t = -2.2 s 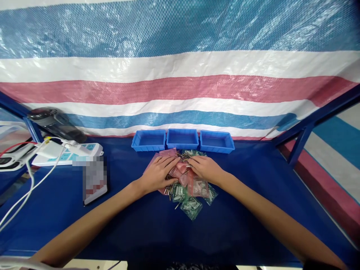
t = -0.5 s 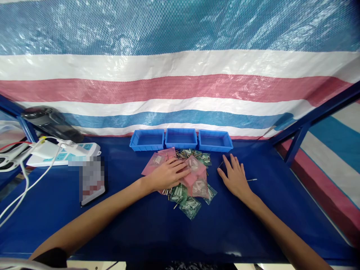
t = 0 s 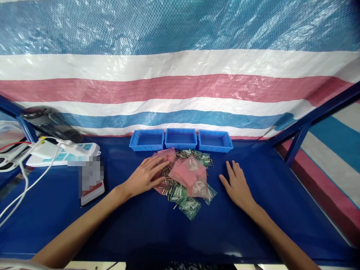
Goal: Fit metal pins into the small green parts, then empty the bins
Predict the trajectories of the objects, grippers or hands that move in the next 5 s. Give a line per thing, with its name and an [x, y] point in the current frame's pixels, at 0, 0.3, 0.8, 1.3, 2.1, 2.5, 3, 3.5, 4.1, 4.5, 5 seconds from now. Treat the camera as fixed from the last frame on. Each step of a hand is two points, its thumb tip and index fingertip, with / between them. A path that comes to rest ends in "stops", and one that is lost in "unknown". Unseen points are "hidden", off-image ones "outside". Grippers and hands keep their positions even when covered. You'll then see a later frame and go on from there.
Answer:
pink plastic bag of small white parts: [187, 170] [187, 170] [187, 170] [187, 170] [187, 170] [187, 170] [187, 170] [187, 170] [184, 171] [199, 168] [210, 171]
left hand: [164, 178]/[170, 163] [174, 182]/[179, 163] [171, 177]/[173, 159] [172, 163]/[174, 151] [154, 164]/[157, 157] [149, 159]/[152, 154] [154, 162]/[159, 158] [155, 161]/[158, 156] [168, 176]/[173, 163] [168, 172]/[173, 168] [162, 167]/[169, 163]
right hand: [222, 174]/[227, 161] [198, 172]/[202, 156] [193, 168]/[193, 154] [194, 156]/[191, 150] [218, 170]/[216, 174] [219, 171]/[219, 166] [211, 170]/[209, 171] [212, 167]/[210, 169] [193, 178]/[189, 167] [214, 168]/[203, 162] [226, 175]/[210, 163]

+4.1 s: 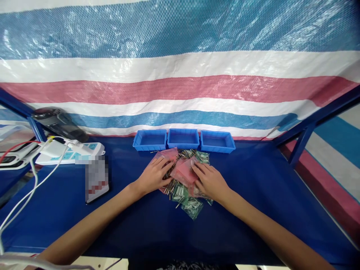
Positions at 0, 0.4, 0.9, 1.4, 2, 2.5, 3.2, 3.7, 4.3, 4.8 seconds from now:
pink plastic bag of small white parts: [186, 170] [202, 168] [212, 171] [203, 170] [190, 149] [186, 144] [183, 147] [181, 149] [179, 150] [186, 142]
left hand: [171, 175]/[175, 163] [170, 171]/[175, 167] [165, 167]/[172, 163] [165, 168]/[173, 162] [188, 154]/[189, 143] [181, 149]/[182, 149] [178, 148]/[184, 146] [174, 139]/[180, 143] [180, 152]/[179, 153] [180, 156]/[182, 148]
right hand: [195, 178]/[191, 167] [217, 168]/[206, 162] [228, 176]/[213, 163] [215, 176]/[209, 173] [200, 145]/[197, 146] [194, 150]/[196, 153] [191, 142]/[187, 152] [193, 148]/[193, 144] [189, 159]/[191, 161] [192, 148]/[193, 149]

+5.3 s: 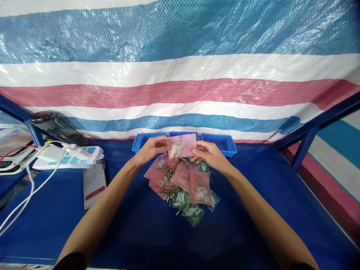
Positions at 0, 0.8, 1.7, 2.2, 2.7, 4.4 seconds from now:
pink plastic bag of small white parts: [182, 146] [154, 142] stops
left hand: [171, 148]/[172, 144] [148, 138]/[148, 136] [169, 145]/[171, 137] [173, 150]/[176, 145] [179, 162]/[181, 160] [185, 157]/[185, 156]
right hand: [192, 151]/[190, 148] [194, 151]/[190, 150] [204, 148]/[197, 144] [197, 152]/[193, 153] [188, 164]/[186, 165] [187, 156]/[191, 165]

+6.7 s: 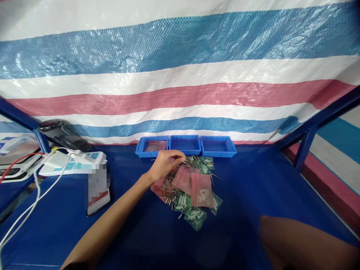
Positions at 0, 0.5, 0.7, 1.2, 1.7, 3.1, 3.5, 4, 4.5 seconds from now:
thin metal pin: [185, 157] [186, 157] [185, 158] [187, 152] [189, 157] [184, 157] [183, 153] [177, 151] [181, 154]
left hand: [185, 159]/[186, 160] [185, 159]/[186, 160] [185, 158]/[185, 160] [185, 156]/[185, 154] [187, 158]/[186, 156] [183, 157]/[181, 161] [183, 148]/[182, 151] [177, 151]/[178, 153] [181, 156]/[180, 153]

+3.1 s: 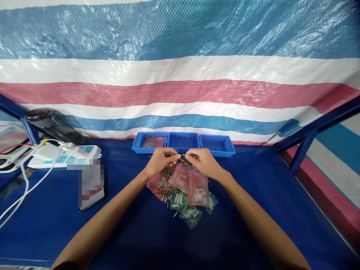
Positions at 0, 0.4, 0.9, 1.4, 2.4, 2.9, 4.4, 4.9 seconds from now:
thin metal pin: [183, 155] [182, 151] [176, 149] [179, 152] [181, 153] [181, 153] [190, 140] [190, 140]
left hand: [181, 155]/[179, 158] [182, 145]/[180, 149] [176, 148]/[177, 150] [180, 154]/[179, 150] [178, 152]/[179, 150] [180, 153]/[180, 148] [175, 160]/[177, 158] [176, 160]/[177, 162]
right hand: [187, 155]/[187, 162] [192, 152]/[197, 162] [189, 155]/[187, 160] [186, 159]/[184, 163] [187, 157]/[187, 163] [187, 156]/[184, 158] stops

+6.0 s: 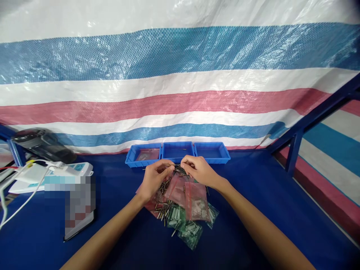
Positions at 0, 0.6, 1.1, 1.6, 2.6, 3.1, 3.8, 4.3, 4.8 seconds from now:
right hand: [183, 164]/[183, 170] [182, 168]/[184, 174] [183, 166]/[181, 170] [180, 169]/[179, 173] [181, 169]/[179, 170] [181, 166]/[179, 172] [181, 168]/[179, 174] [176, 173]/[175, 178] [177, 170]/[181, 178]

